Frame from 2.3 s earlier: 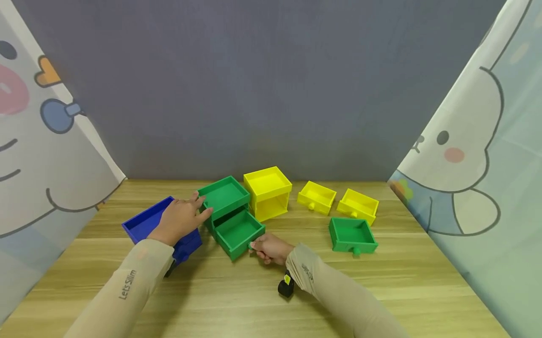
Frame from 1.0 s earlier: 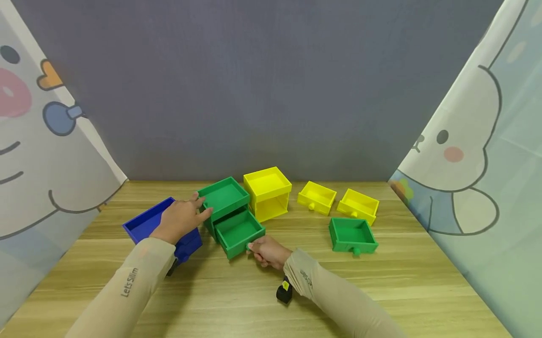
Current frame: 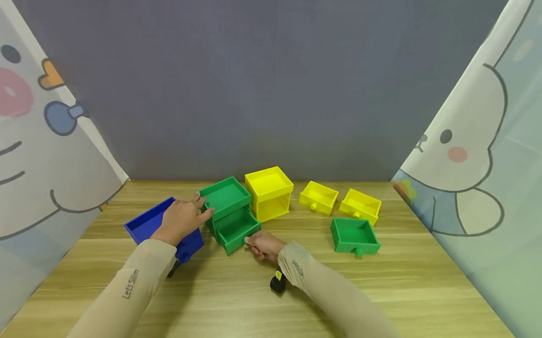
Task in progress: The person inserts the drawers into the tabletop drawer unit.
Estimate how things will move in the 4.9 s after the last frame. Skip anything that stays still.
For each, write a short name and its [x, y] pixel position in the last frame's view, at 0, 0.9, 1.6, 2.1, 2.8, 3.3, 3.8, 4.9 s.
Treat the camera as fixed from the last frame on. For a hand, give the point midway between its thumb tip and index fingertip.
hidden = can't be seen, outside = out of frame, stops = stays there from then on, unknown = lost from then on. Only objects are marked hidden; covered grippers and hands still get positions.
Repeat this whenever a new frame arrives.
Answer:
right hand: [241, 251] [240, 248] [235, 243] [235, 238] [251, 243] [327, 249] [367, 261] [359, 266]

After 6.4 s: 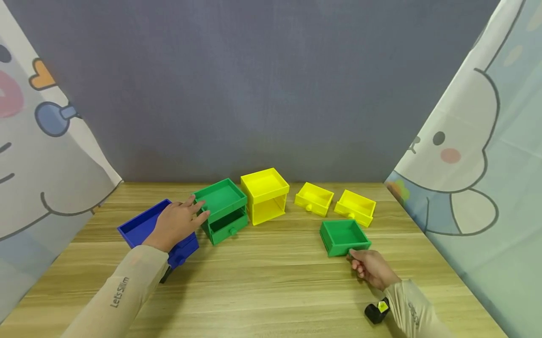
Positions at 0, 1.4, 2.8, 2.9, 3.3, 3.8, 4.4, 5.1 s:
green drawer with knob: [345, 237] [270, 233] [239, 229] [239, 229] [236, 230] [234, 227] [229, 220] [227, 218]
right hand: [350, 260] [282, 258] [246, 251] [245, 250] [241, 251] [237, 247] [228, 234] [224, 228]

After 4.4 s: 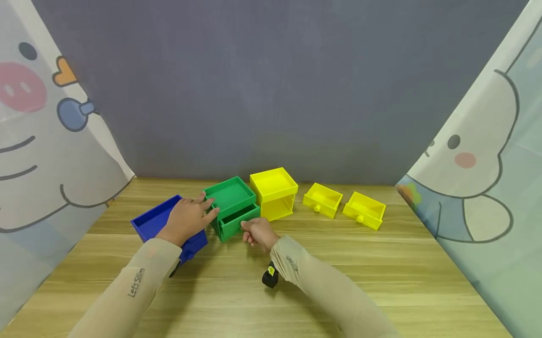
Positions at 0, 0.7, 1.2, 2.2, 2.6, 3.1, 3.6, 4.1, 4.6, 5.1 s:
yellow drawer with knob: [323, 199] [323, 199] [323, 199] [323, 199] [323, 199] [323, 199] [323, 199] [323, 197] [325, 204] [322, 215]
left hand: [211, 207] [211, 208] [211, 208] [228, 200] [252, 193] [261, 193] stops
right hand: [236, 231] [233, 225] [234, 226] [298, 221] [325, 223] [321, 217] [316, 213] [316, 211] [321, 218] [323, 237]

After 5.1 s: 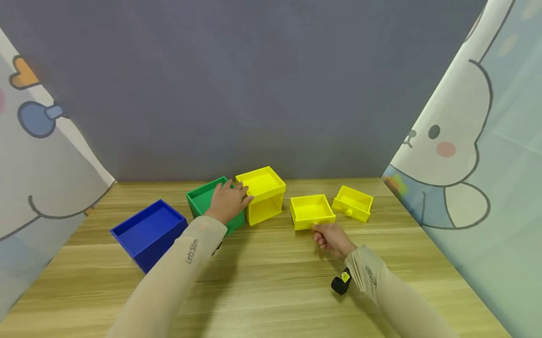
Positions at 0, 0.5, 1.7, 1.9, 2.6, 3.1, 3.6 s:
yellow drawer with knob: [312, 212] [299, 223] [275, 221] stops
right hand: [313, 233] [304, 250] [280, 245] stops

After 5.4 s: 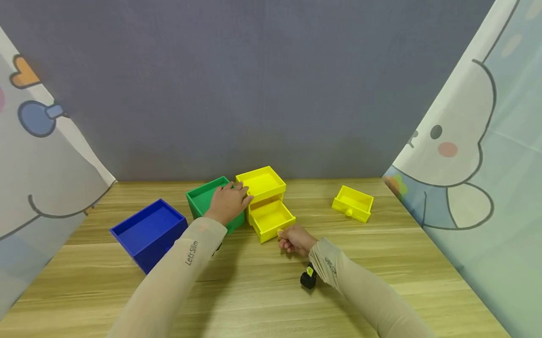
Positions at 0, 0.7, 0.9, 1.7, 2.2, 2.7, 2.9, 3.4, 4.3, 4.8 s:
yellow drawer with knob: [272, 220] [271, 218] [271, 218] [268, 214] [268, 215] [268, 215] [267, 213] stops
right hand: [277, 242] [276, 240] [275, 238] [270, 231] [270, 232] [270, 231] [268, 230] [266, 225] [264, 222] [273, 224]

